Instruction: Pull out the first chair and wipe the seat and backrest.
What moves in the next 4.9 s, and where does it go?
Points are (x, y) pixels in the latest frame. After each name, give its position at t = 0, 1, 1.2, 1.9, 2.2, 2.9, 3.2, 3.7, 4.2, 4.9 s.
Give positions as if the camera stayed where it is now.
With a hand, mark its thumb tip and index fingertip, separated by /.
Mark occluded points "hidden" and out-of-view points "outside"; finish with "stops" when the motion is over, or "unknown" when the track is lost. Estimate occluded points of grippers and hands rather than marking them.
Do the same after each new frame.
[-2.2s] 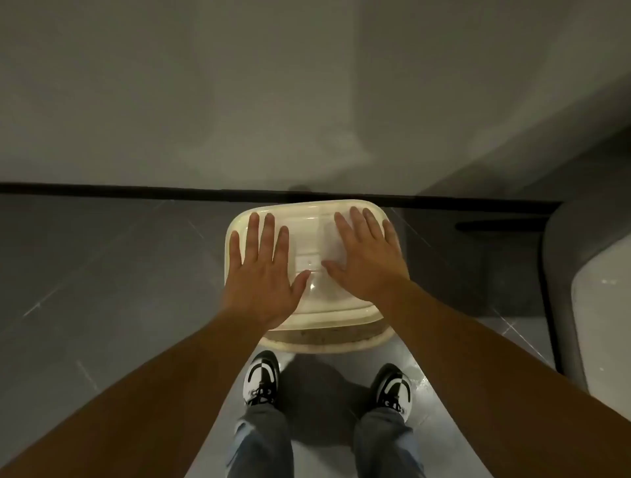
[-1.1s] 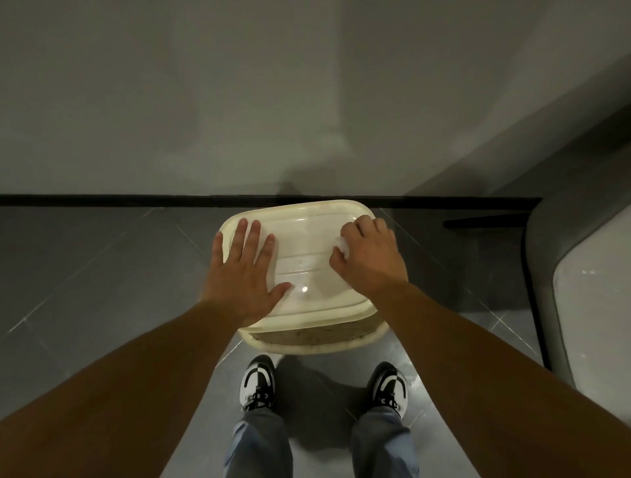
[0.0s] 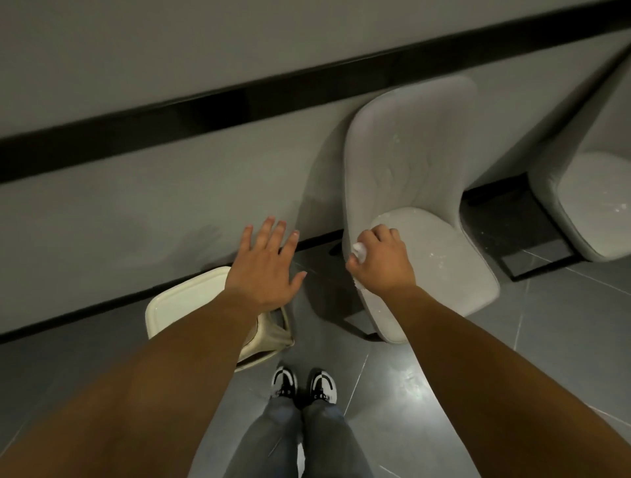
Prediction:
white cleaning cloth: (359, 253) (454, 251) (492, 253) (497, 247) (457, 267) (383, 264) (375, 257) (367, 249) (381, 300) (390, 315)
left hand: (306, 268)/(295, 227) (370, 264)/(352, 227) (422, 273)/(394, 238) (469, 293)/(432, 264) (415, 311)/(388, 284) (372, 243)/(344, 237) (358, 222)/(339, 225) (352, 222)/(340, 230) (352, 224)/(336, 228) (355, 225)/(336, 223)
right hand: (350, 254)/(359, 241) (447, 246)/(454, 235) (487, 251)/(488, 241) (493, 247)/(491, 235) (453, 269)/(452, 258) (377, 266)/(377, 254) (365, 261)/(365, 237) (358, 248)/(362, 239) (384, 330)/(367, 303) (399, 342)/(378, 323)

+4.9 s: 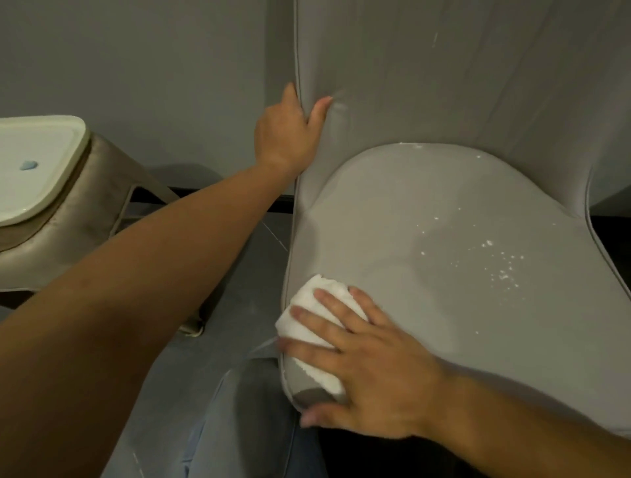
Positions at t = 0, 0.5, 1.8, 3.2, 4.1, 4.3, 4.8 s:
white cleaning cloth: (319, 330) (392, 166) (458, 210) (569, 284) (609, 301) (483, 255) (467, 160)
left hand: (326, 93)/(294, 95) (335, 180)/(293, 144) (414, 196)/(386, 156) (410, 203)/(388, 163) (412, 202)/(388, 163) (405, 198)/(383, 161) (351, 139)/(359, 92)
right hand: (303, 416)/(282, 338) (351, 182)/(367, 153) (419, 229)/(432, 191) (519, 299)/(534, 252) (546, 307)/(572, 264) (436, 279)/(451, 232) (423, 158)/(445, 142)

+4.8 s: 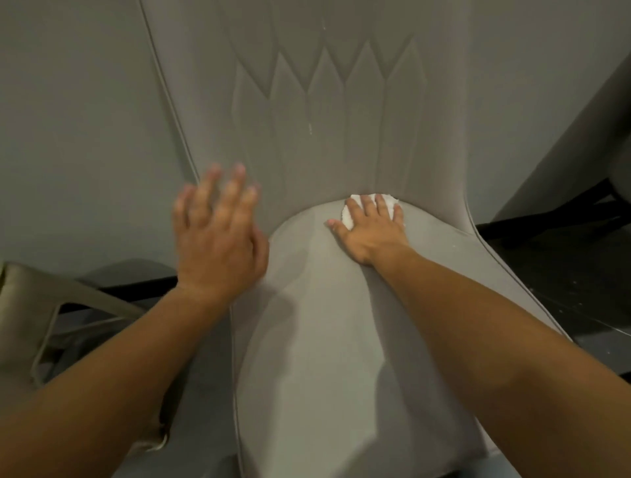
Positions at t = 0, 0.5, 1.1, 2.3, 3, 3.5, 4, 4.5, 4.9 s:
white cleaning cloth: (370, 211) (366, 208) (275, 278) (217, 131) (274, 58) outside outside outside (187, 133)
left hand: (252, 226)/(248, 188) (218, 137)/(189, 148) (214, 139)/(187, 152) (232, 213)/(219, 212) (227, 206)/(205, 205) (227, 207)/(206, 209) (226, 209)/(208, 215) (227, 207)/(207, 212) (223, 215)/(205, 210)
right hand: (331, 218)/(350, 198) (326, 210)/(350, 197) (256, 313)/(253, 270) (180, 167)/(185, 110) (249, 102)/(250, 39) outside outside outside (197, 200)/(210, 185)

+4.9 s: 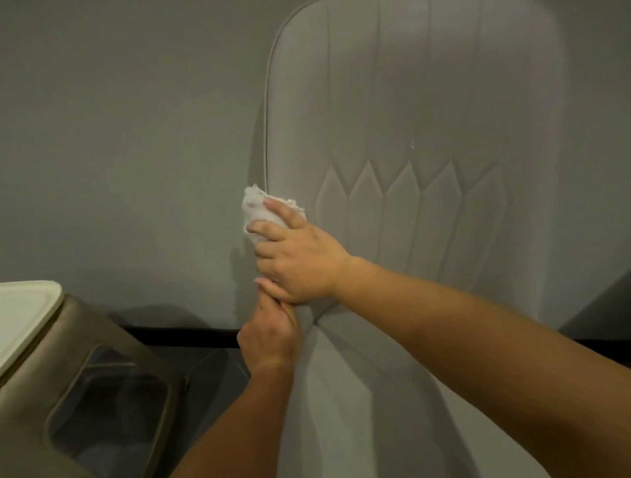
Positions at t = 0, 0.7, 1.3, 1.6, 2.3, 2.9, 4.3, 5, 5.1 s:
white cleaning cloth: (268, 214) outside (412, 177) (407, 195) (361, 160) (373, 280) (447, 336) outside outside
left hand: (280, 294)/(261, 284) (288, 290)/(265, 288) (286, 290)/(263, 289) (288, 291)/(261, 288) (289, 290)/(264, 288) (287, 289)/(262, 288) (403, 372)/(366, 335) outside/(515, 313) unknown
right hand: (262, 277)/(274, 262) (353, 47)/(336, 11) (376, 213)/(394, 172) (376, 232)/(389, 193) (329, 199)/(343, 156) (361, 308)/(356, 284) (430, 353)/(426, 332) outside outside

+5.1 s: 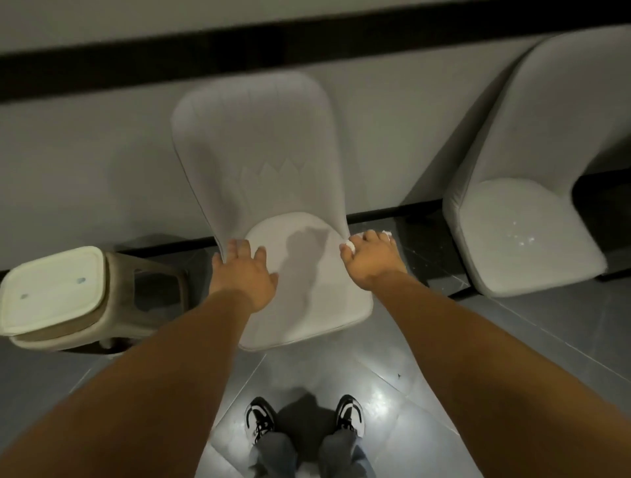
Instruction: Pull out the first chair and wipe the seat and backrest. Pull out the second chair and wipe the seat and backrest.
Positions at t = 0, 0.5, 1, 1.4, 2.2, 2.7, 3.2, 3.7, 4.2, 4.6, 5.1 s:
white cleaning cloth: (361, 243) (431, 208) (510, 186) (613, 204) outside outside outside outside (528, 186) (485, 197) (474, 208)
left hand: (276, 268)/(260, 241) (318, 226)/(299, 194) (382, 191)/(367, 171) (462, 191)/(441, 176) outside/(612, 165) (518, 192)/(483, 183) (577, 177)/(538, 167) (621, 190)/(579, 179) (510, 221)/(481, 215) (473, 228)/(445, 232) (468, 225)/(451, 237)
right hand: (346, 244)/(353, 242) (418, 208)/(416, 211) (502, 176)/(494, 186) (615, 193)/(593, 204) outside outside outside outside (527, 197)/(514, 188) (480, 211)/(471, 196) (474, 219)/(463, 210)

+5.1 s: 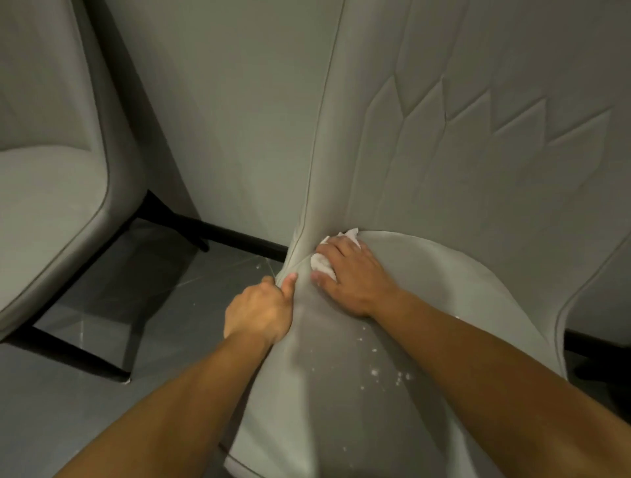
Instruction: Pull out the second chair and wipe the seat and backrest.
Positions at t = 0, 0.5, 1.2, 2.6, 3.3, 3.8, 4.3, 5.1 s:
white cleaning cloth: (331, 253) (335, 249) (384, 242) (456, 301) (468, 277) (371, 241) (265, 369) (234, 403)
left hand: (291, 272)/(273, 292) (327, 223)/(295, 216) (345, 148)/(311, 148) (341, 147)/(312, 150) (340, 148)/(308, 147) (341, 154)/(312, 150) (341, 155)/(312, 149) (343, 159)/(317, 142)
right hand: (313, 270)/(318, 251) (320, 260)/(321, 243) (370, 249)/(368, 231) (411, 317)/(436, 283) (438, 282)/(454, 256) (323, 242)/(367, 226) (236, 422)/(240, 355) (227, 458)/(215, 391)

